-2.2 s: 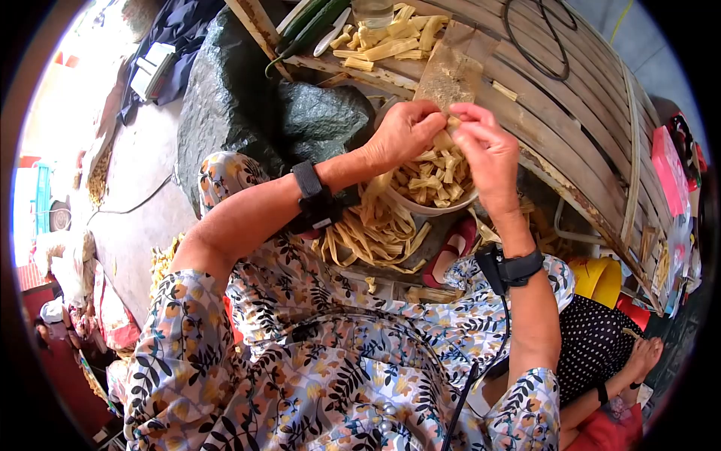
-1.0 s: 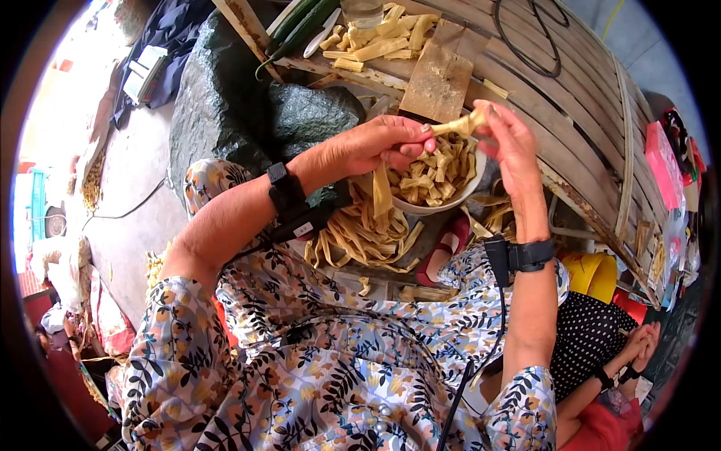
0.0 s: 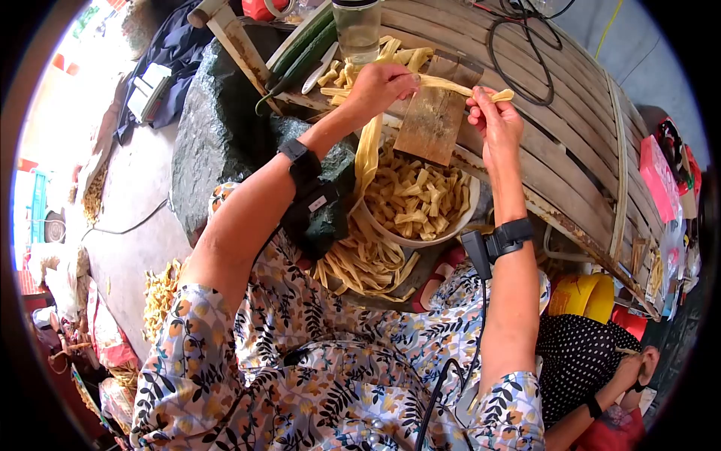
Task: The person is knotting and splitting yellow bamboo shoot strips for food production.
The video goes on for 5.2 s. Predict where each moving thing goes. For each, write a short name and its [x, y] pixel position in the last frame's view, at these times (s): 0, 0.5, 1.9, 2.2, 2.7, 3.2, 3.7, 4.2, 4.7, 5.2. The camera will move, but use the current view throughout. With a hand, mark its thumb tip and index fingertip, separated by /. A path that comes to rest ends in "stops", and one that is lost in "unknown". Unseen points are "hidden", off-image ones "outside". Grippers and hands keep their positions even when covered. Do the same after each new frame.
long yellow bamboo shoot strip: [426, 81] [412, 87] [413, 186] [422, 189] [429, 174] [442, 162] [424, 173] [420, 137] [420, 108] [427, 80]
left hand: [416, 80]/[414, 91] [401, 91]/[400, 98] [420, 184]/[424, 192] [430, 184]/[437, 202] [429, 169]/[423, 168] [434, 158]/[435, 166] [425, 167]/[425, 186] [412, 139]/[409, 157] [406, 103]/[405, 121] [418, 76]/[415, 91]
right hand: [480, 91]/[476, 90] [469, 112]/[468, 111] [445, 204]/[417, 185] [421, 190]/[419, 171] [424, 175]/[426, 175] [473, 150]/[470, 144] [435, 169]/[432, 163] [472, 131]/[462, 132] [483, 110]/[474, 112] [480, 91]/[479, 96]

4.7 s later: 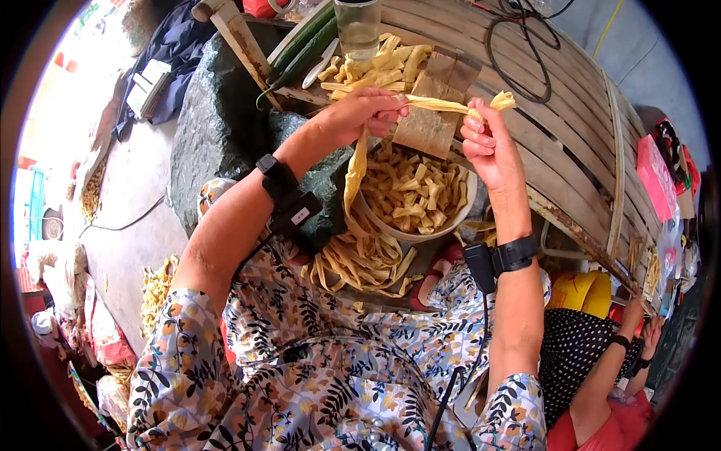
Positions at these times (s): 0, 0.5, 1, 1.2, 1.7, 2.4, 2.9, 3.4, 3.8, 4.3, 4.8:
long yellow bamboo shoot strip: [419, 103] [426, 76] [413, 78] [410, 93] [413, 149] [421, 177] [426, 189] [417, 184] [425, 185] [432, 159] [423, 166]
knotted yellow bamboo shoot piece: hidden hidden [475, 97] [456, 122] hidden hidden hidden hidden hidden hidden hidden
left hand: [405, 98]/[404, 115] [417, 72]/[414, 87] [407, 78]/[402, 89] [403, 94]/[407, 108] [409, 153]/[418, 151] [416, 168]/[411, 165] [422, 181]/[417, 163] [414, 156]/[410, 159] [424, 184]/[437, 209] [421, 146]/[428, 150] [433, 174]/[418, 160]
right hand: [481, 105]/[473, 107] [479, 87]/[477, 92] [467, 95]/[466, 103] [451, 132]/[449, 133] [467, 163]/[467, 159] [427, 204]/[407, 206] [435, 171]/[413, 188] [414, 212]/[396, 207] [414, 189]/[411, 171] [427, 161]/[432, 147] [426, 171]/[424, 168]

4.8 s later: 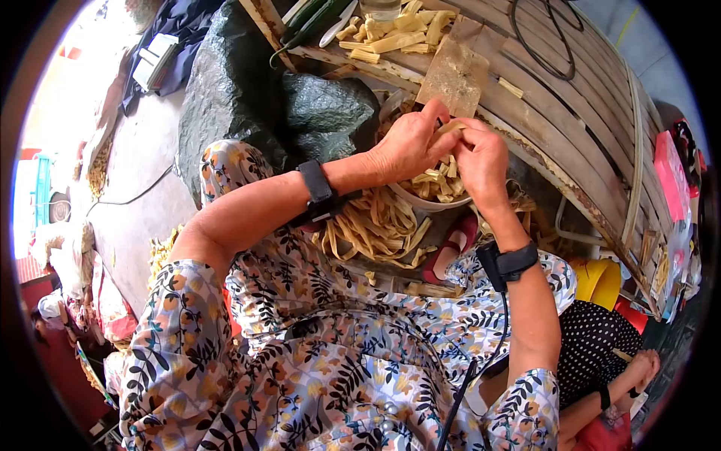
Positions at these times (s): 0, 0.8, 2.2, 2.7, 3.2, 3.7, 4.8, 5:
long yellow bamboo shoot strip: [448, 129] [450, 132] [459, 109] [462, 106] [463, 104] [452, 107] [458, 41] [460, 39]
left hand: [459, 137]/[444, 122] [447, 129]/[446, 147] [462, 127]/[457, 116] [468, 101]/[465, 112] [464, 114]/[459, 122] [450, 112]/[449, 125] [451, 41]/[446, 45] [453, 39]/[449, 43]
right hand: [452, 134]/[449, 131] [455, 123]/[450, 120] [466, 99]/[465, 104] [470, 86]/[462, 92] [487, 83]/[479, 86] [468, 104]/[469, 100] [495, 54]/[494, 58] [502, 51]/[499, 55]

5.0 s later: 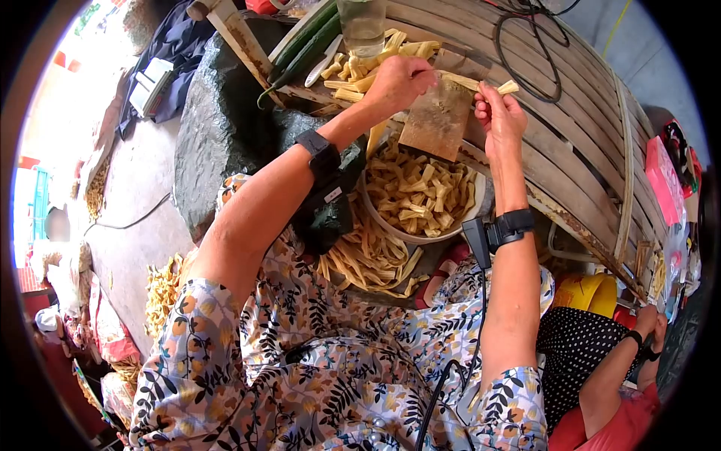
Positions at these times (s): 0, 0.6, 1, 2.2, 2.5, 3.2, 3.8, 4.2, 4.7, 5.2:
long yellow bamboo shoot strip: [443, 76] [412, 97] [371, 183] [396, 138] [372, 225] [374, 215] [434, 204] [432, 231] [473, 181] [452, 167]
knotted yellow bamboo shoot piece: hidden [473, 137] hidden [401, 242] hidden hidden hidden hidden hidden hidden
left hand: [436, 76]/[431, 80] [411, 94]/[418, 108] [422, 136]/[412, 153] [396, 143]/[395, 150] [400, 200]/[403, 196] [412, 187]/[409, 185] [422, 203]/[424, 209] [421, 230]/[422, 219] [461, 187]/[461, 217] [436, 153]/[448, 167]
right hand: [483, 84]/[481, 89] [482, 128]/[470, 139] [426, 257]/[429, 259] [415, 258]/[419, 248] [427, 189]/[428, 179] [432, 179]/[434, 169] [460, 217]/[451, 191] [421, 220]/[417, 234] [465, 178]/[452, 156] [453, 170]/[450, 156]

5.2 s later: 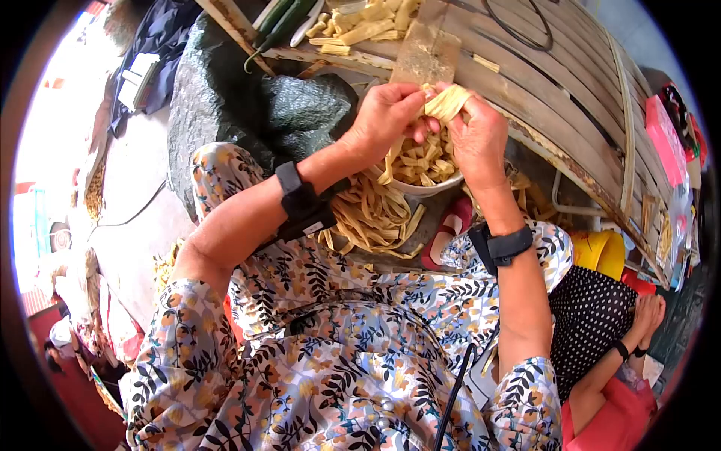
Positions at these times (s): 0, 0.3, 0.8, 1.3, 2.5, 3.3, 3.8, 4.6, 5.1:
long yellow bamboo shoot strip: [444, 105] [428, 116] [440, 111] [424, 109] [430, 65] [442, 79] [452, 79] [452, 85] [437, 90]
left hand: [425, 91]/[440, 106] [437, 125]/[417, 135] [428, 109]/[436, 130] [415, 104]/[419, 125] [423, 72]/[419, 62] [442, 76]/[448, 97] [431, 70]/[440, 79] [440, 78]/[448, 93] [431, 87]/[437, 107]
right hand: [446, 108]/[440, 95] [427, 129]/[423, 128] [485, 92]/[479, 85] [439, 102]/[435, 98] [467, 58]/[466, 55] [443, 74]/[430, 70] [447, 78]/[448, 71] [498, 67]/[492, 63] [449, 86]/[443, 81]

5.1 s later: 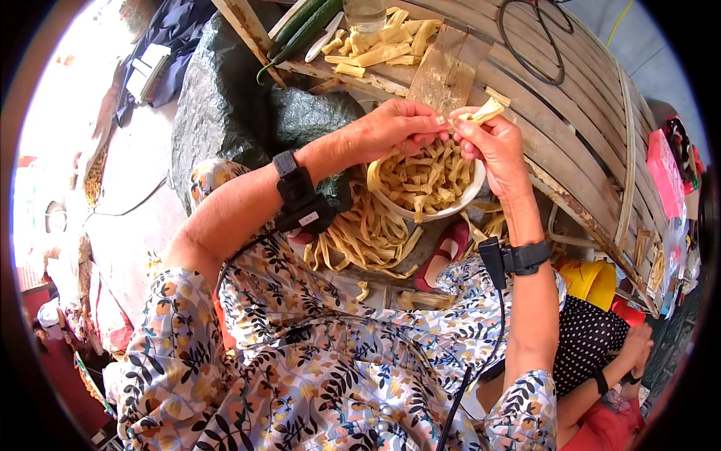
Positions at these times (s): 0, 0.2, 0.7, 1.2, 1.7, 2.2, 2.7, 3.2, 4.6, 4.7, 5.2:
long yellow bamboo shoot strip: [449, 124] [445, 115] [443, 91] [448, 44] [441, 107] [441, 121] [444, 158] [445, 143] [447, 130] stops
knotted yellow bamboo shoot piece: hidden hidden hidden hidden [456, 158] [453, 207] stops
left hand: [444, 122]/[448, 141] [440, 113]/[441, 129] [434, 92]/[434, 108] [441, 42]/[439, 48] [442, 116]/[438, 106] [427, 123]/[430, 116] [432, 125]/[426, 131] [449, 139]/[463, 158] [438, 130]/[435, 149] [436, 125]/[433, 145] [427, 129]/[419, 147]
right hand: [461, 121]/[455, 115] [460, 116]/[454, 111] [472, 88]/[463, 83] [482, 53]/[479, 55] [465, 128]/[469, 104] [484, 108]/[479, 100] [438, 167]/[420, 167] [436, 140]/[435, 115] [454, 129]/[447, 117] [459, 125]/[453, 114] [474, 128]/[471, 125]

